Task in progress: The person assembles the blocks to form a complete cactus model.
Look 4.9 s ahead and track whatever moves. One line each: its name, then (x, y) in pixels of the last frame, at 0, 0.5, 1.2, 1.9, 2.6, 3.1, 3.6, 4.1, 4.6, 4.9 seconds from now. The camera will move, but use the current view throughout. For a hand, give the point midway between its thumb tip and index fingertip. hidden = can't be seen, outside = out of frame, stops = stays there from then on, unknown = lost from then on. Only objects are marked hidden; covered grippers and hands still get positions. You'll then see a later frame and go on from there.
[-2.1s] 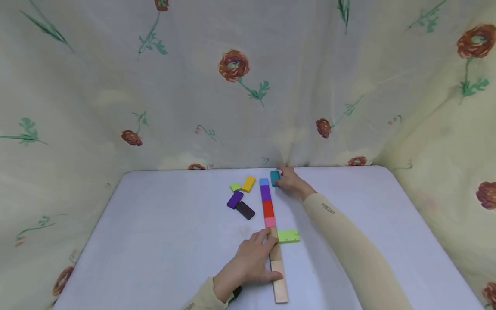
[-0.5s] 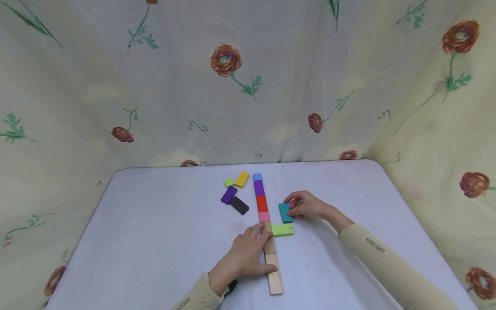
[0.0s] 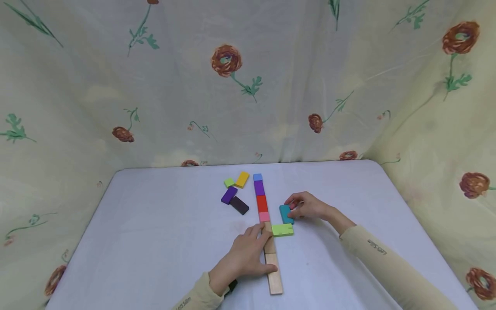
yellow rectangular block: (243, 179) (243, 179) (242, 178) (253, 171) (283, 194) stops
right hand: (289, 206) (274, 186) (248, 177) (258, 165) (284, 185) (284, 187) (283, 188) (284, 189) (284, 188) (286, 186)

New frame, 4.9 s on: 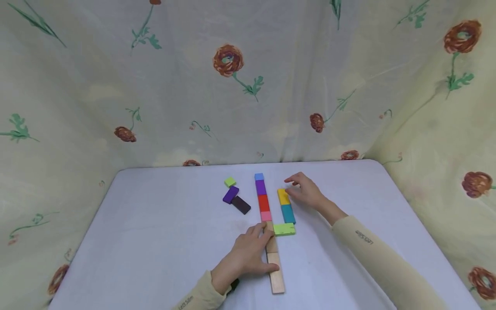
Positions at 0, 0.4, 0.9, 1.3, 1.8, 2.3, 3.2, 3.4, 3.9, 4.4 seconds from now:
dark brown rectangular block: (242, 205) (242, 205) (242, 205) (242, 205) (242, 205) (244, 212) (252, 215) stops
left hand: (281, 243) (281, 244) (280, 242) (262, 214) (243, 199) (249, 208) (257, 212) (256, 207) (237, 191) (242, 188)
right hand: (288, 186) (289, 202) stops

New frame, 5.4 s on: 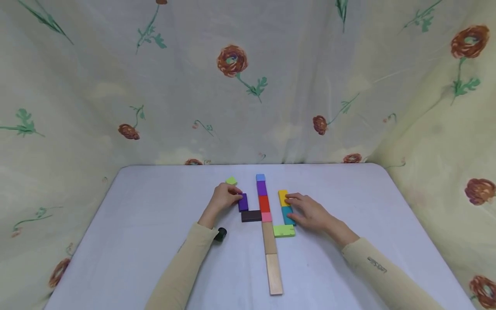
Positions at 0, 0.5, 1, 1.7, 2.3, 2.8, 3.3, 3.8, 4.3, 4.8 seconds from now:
small lime green square block: (232, 182) (232, 182) (232, 182) (232, 182) (232, 182) (233, 182) (236, 181) (244, 189) stops
left hand: (248, 192) (248, 193) (248, 193) (253, 204) (250, 193) (238, 181) (244, 177) (250, 185) stops

